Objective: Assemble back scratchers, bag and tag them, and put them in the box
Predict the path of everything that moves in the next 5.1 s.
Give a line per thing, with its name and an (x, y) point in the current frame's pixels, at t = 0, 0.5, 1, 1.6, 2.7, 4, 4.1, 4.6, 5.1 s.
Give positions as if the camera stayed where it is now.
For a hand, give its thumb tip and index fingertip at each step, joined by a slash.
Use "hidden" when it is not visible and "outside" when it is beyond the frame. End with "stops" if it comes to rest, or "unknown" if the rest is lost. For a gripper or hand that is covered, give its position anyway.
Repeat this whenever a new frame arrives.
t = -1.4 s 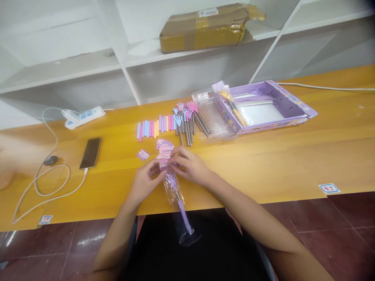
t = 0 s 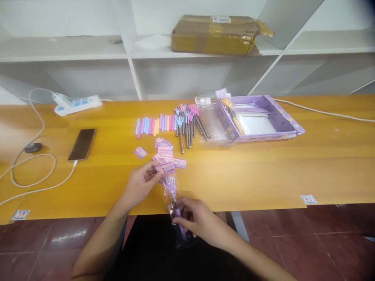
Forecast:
bagged purple back scratcher: (176, 205) (253, 99) (230, 112) stops
blue telescopic back scratcher: (180, 133) (180, 133) (180, 133) (180, 133) (181, 134) (228, 180) (226, 181) (216, 186) (215, 186)
light blue handle sleeve: (140, 128) (140, 128) (140, 128) (140, 128) (139, 128) (164, 177) (166, 179) (169, 181) (170, 182)
left hand: (163, 172)/(164, 169) (158, 166)/(161, 162) (158, 167)/(160, 163) (163, 176)/(168, 176) (135, 131)/(136, 129) (158, 181)/(161, 180) (159, 181)/(163, 180) (162, 183)/(169, 179) (162, 184)/(169, 181)
right hand: (171, 220)/(177, 217) (253, 111)/(248, 113) (233, 111)/(237, 103) (212, 126)/(208, 126) (181, 142)/(188, 143) (214, 168)/(204, 176) (211, 170)/(203, 176) (212, 175)/(201, 183) (209, 176)/(202, 184)

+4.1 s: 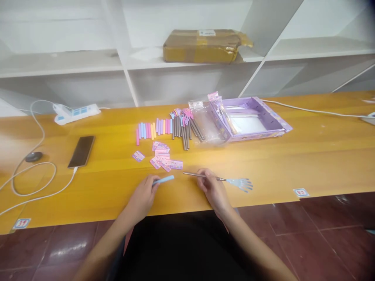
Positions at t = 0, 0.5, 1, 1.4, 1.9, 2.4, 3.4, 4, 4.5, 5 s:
blue telescopic back scratcher: (220, 179) (210, 183) (209, 183) (207, 187) (193, 175) (191, 178) (184, 185) (183, 187) (179, 181) (171, 193)
light blue handle sleeve: (164, 180) (168, 182) (168, 183) (170, 189) (162, 180) (161, 183) (164, 188) (164, 190) (161, 184) (146, 185)
left hand: (158, 183)/(161, 182) (160, 185)/(168, 181) (161, 186)/(168, 182) (161, 192)/(169, 188) (156, 182)/(161, 177) (153, 185)/(157, 182) (159, 190)/(163, 186) (160, 193)/(165, 188) (156, 187)/(160, 184) (165, 198)/(166, 192)
right hand: (206, 169)/(199, 175) (207, 174)/(198, 182) (205, 175)/(199, 183) (204, 178)/(201, 187) (222, 166)/(220, 165) (224, 169)/(219, 172) (210, 185)/(204, 181) (202, 192)/(202, 186) (193, 184)/(194, 174) (191, 195)/(182, 191)

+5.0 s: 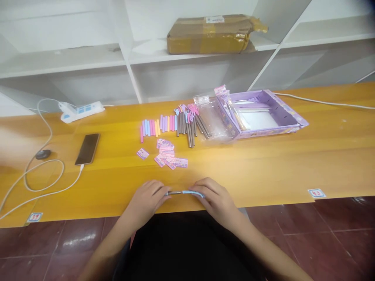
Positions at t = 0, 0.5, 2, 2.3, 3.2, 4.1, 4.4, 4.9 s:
blue telescopic back scratcher: (176, 193) (179, 183) (178, 185) (174, 186) (176, 181) (198, 177) (189, 176) (174, 186)
light blue handle sleeve: (150, 183) (135, 183) hidden hidden hidden hidden hidden hidden
left hand: (169, 196)/(171, 190) (150, 185)/(154, 182) (164, 187)/(158, 192) (168, 188)/(163, 192) (149, 185)/(145, 189) (121, 186)/(121, 189) (147, 187)/(147, 189) (165, 190)/(165, 191)
right hand: (196, 194)/(187, 190) (224, 183)/(217, 180) (205, 180)/(201, 176) (192, 186)/(187, 180) (213, 174)/(212, 181) (284, 168)/(279, 163) (239, 166)/(238, 160) (190, 186)/(188, 179)

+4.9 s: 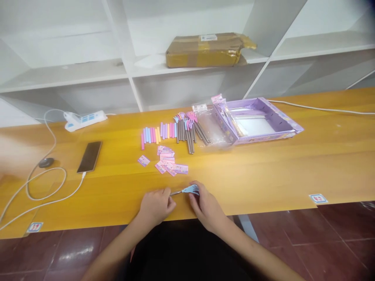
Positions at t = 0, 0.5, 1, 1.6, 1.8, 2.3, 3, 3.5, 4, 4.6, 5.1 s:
blue telescopic back scratcher: (175, 193) (176, 193) (183, 179) (189, 178) (187, 179) (173, 190) (171, 181) (169, 177) (168, 178) (176, 183) (182, 185)
clear plastic bag: hidden hidden hidden hidden hidden hidden hidden (211, 126) (211, 126) (183, 169) (173, 174)
left hand: (167, 197)/(166, 198) (168, 196)/(167, 198) (140, 188)/(139, 191) (123, 188)/(123, 190) (124, 188)/(123, 190) (154, 193)/(156, 194) (162, 188)/(168, 184) (162, 185)/(166, 175) (163, 185)/(167, 175) (178, 198)/(182, 193) (184, 201)/(186, 204)
right hand: (192, 193)/(190, 185) (190, 190)/(190, 193) (232, 172)/(230, 176) (264, 169)/(263, 167) (261, 168)/(260, 166) (204, 179)/(200, 177) (218, 142)/(217, 138) (216, 137)/(223, 132) (222, 130)/(224, 132) (198, 176)/(194, 176) (183, 190)/(178, 188)

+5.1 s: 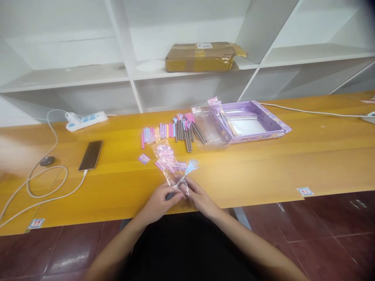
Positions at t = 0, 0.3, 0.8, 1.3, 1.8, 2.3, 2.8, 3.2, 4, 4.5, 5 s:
blue telescopic back scratcher: (181, 180) (194, 172) (181, 186) (180, 183) (179, 183) (165, 175) (156, 175) (155, 174) (157, 167) (151, 164) (163, 167)
light blue handle sleeve: (172, 192) (183, 182) (193, 189) (192, 187) (191, 188) (181, 183) (171, 181) (170, 181) (166, 179) (160, 176) (171, 180)
clear plastic bag: (172, 169) (170, 168) (129, 157) (132, 156) (139, 157) (127, 153) (117, 162) (122, 160) (152, 162) (148, 161) (160, 161)
left hand: (183, 194)/(185, 197) (177, 188)/(178, 194) (149, 170)/(153, 174) (153, 172)/(155, 175) (162, 178)/(162, 178) (151, 170)/(152, 171) (148, 170)/(149, 171) (152, 171)/(153, 173) (173, 186)/(173, 185) (169, 180)/(168, 182) (177, 189)/(175, 192)
right hand: (182, 183)/(177, 182) (194, 174)/(189, 175) (189, 190)/(184, 189) (187, 187)/(183, 187) (185, 188)/(181, 187) (184, 186)/(184, 191) (182, 188)/(179, 186) (183, 187)/(182, 189) (179, 194)/(177, 184) (182, 193)/(179, 194) (182, 194)/(178, 193)

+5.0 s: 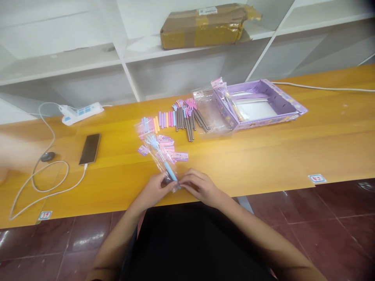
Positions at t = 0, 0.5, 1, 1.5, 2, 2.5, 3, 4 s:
blue telescopic back scratcher: (162, 159) (164, 160) (165, 163) (167, 163) (183, 187) (178, 191) stops
light blue handle sleeve: (171, 172) (172, 173) (174, 177) (175, 177) (186, 204) (182, 208) stops
clear plastic bag: (159, 153) (159, 154) (161, 156) (164, 156) (182, 187) (177, 188) (178, 193) (177, 193)
pink paper tag: hidden hidden hidden hidden hidden (180, 157) (180, 156) (170, 149)
left hand: (177, 181)/(175, 184) (180, 187)/(177, 184) (180, 187)/(182, 188) (179, 186)/(178, 187) (185, 201)/(182, 198) (164, 168)/(169, 161) (165, 155)/(165, 152) (166, 147)/(163, 147)
right hand: (183, 186)/(179, 185) (182, 185)/(180, 181) (178, 189)/(185, 189) (180, 183)/(181, 187) (180, 185)/(182, 185) (180, 181)/(181, 178) (186, 159)/(186, 154) (177, 146)/(178, 145)

